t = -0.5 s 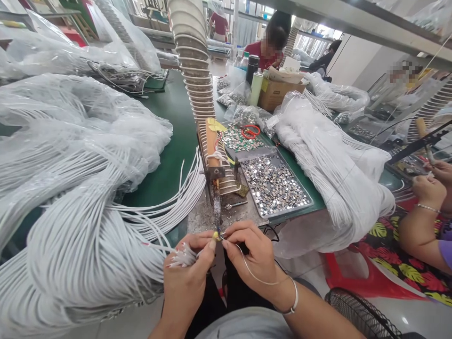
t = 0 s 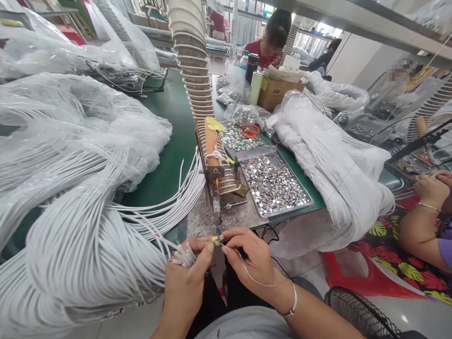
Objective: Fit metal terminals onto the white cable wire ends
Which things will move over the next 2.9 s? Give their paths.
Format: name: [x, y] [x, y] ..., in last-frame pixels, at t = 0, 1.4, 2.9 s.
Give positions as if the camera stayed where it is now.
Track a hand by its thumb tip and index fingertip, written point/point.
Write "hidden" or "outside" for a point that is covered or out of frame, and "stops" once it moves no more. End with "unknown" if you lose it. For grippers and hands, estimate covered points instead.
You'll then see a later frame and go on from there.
small bunch of white cables: [184, 255] [186, 251] [204, 289]
thin solder wire: [249, 275] [249, 269] [259, 313]
left hand: [212, 243]/[214, 248] [212, 240]/[210, 247] [220, 286]/[213, 309]
right hand: [228, 250]/[226, 253] [226, 241]/[224, 246] [215, 308]/[230, 304]

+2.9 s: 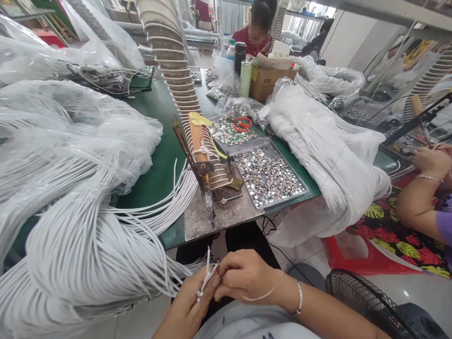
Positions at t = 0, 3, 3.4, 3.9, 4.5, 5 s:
small bunch of white cables: [204, 282] hidden [194, 271] [191, 274] [184, 271] [178, 253]
thin solder wire: [257, 299] [274, 248] [260, 269] [259, 272] [263, 283] [258, 276]
yellow terminal holder: hidden hidden [219, 257] [220, 263] [214, 252] [211, 235]
small metal terminal: hidden [240, 237] [225, 260] [224, 267] [220, 252] [217, 234]
right hand: [214, 298]/[230, 293] [245, 236]/[239, 238] [227, 264]/[223, 264] [227, 268]/[223, 271] [238, 260]/[225, 250] [235, 254]/[231, 263]

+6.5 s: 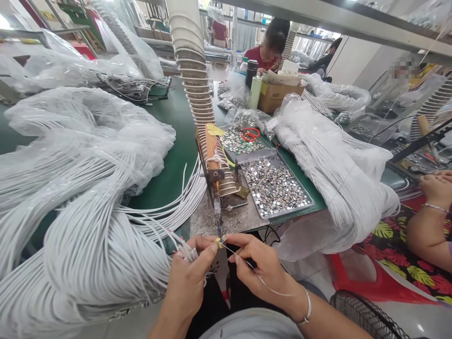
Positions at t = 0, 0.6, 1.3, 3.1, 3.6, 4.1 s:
red-handled scissors: [250, 135] [250, 135] [250, 135] [250, 135] [264, 167] [288, 220]
small bunch of white cables: [187, 251] [184, 249] [195, 259] hidden hidden [162, 291]
yellow terminal holder: [218, 241] [216, 234] [223, 249] hidden hidden [187, 306]
left hand: [216, 243]/[211, 254] [213, 237]/[209, 247] [221, 250]/[219, 260] unknown
right hand: [238, 260]/[235, 268] [236, 253]/[234, 259] [234, 252]/[234, 258] [242, 138]/[243, 131] unknown

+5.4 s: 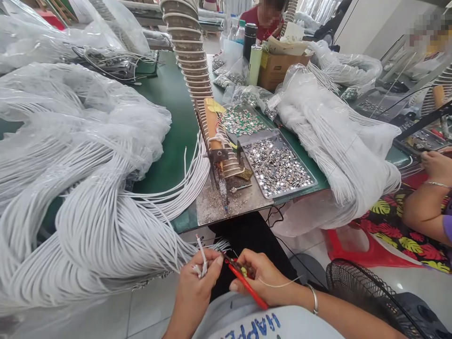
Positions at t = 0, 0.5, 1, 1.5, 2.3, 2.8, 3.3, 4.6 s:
red-handled scissors: [244, 282] [272, 272] [250, 266] [246, 274] [254, 287] [253, 289] [253, 291] [252, 283]
small bunch of white cables: [201, 266] [177, 285] [204, 282] [214, 288] [200, 277] [203, 278] [203, 279] [201, 268]
thin solder wire: [278, 285] [294, 286] [272, 275] [268, 271] [278, 283] stops
yellow terminal holder: hidden [201, 296] hidden hidden [215, 291] hidden hidden hidden
left hand: [225, 256]/[222, 266] [199, 274]/[198, 283] [227, 272]/[225, 278] [227, 291]/[224, 298] [222, 270]/[222, 279] [225, 268]/[224, 278] [223, 272]/[222, 284] [224, 256]/[222, 262]
right hand: [226, 299]/[241, 278] [265, 266]/[268, 266] [237, 275]/[239, 264] [239, 288]/[239, 271] [243, 296]/[248, 285] [242, 302]/[250, 289] [241, 312]/[251, 290] [240, 291]/[243, 282]

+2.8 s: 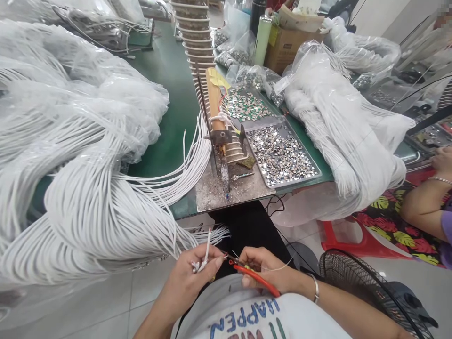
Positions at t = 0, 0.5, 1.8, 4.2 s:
red-handled scissors: [251, 275] [251, 277] [250, 270] [291, 137]
small bunch of white cables: [201, 263] [201, 264] [199, 254] [197, 224]
thin solder wire: [278, 269] [277, 270] [275, 268] [310, 179]
left hand: [223, 254]/[222, 264] [221, 259]/[219, 269] [223, 243]/[220, 249] [221, 222]/[217, 225]
right hand: [240, 288]/[248, 275] [238, 296]/[249, 276] [239, 277]/[241, 268] [277, 164]/[272, 167]

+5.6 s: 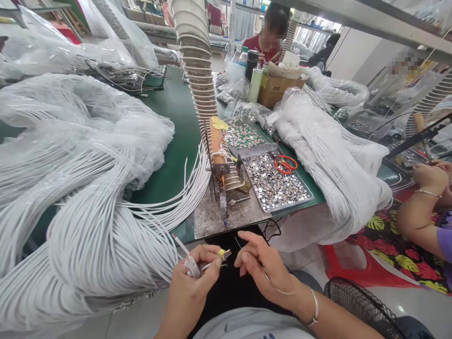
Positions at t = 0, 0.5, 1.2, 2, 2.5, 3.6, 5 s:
small bunch of white cables: [191, 266] [193, 244] [192, 241] [197, 248] [197, 250] [193, 233] [210, 273]
thin solder wire: [272, 284] [263, 271] [263, 265] [272, 276] [272, 277] [263, 261] [267, 267]
yellow terminal holder: [221, 253] [222, 233] [221, 229] [224, 248] [226, 251] [222, 229] [220, 296]
small metal terminal: [227, 253] [228, 234] [226, 230] [229, 247] [231, 248] [227, 229] hidden
left hand: [222, 258]/[218, 268] [223, 237]/[219, 246] [220, 233]/[218, 241] [224, 248]/[218, 259] [226, 251]/[219, 261] [221, 229]/[216, 237] [221, 273]/[228, 280]
right hand: [245, 258]/[235, 242] [240, 246]/[239, 255] [239, 239]/[239, 247] [234, 253]/[233, 259] [235, 253]/[234, 259] [236, 237]/[236, 243] [237, 253]/[228, 251]

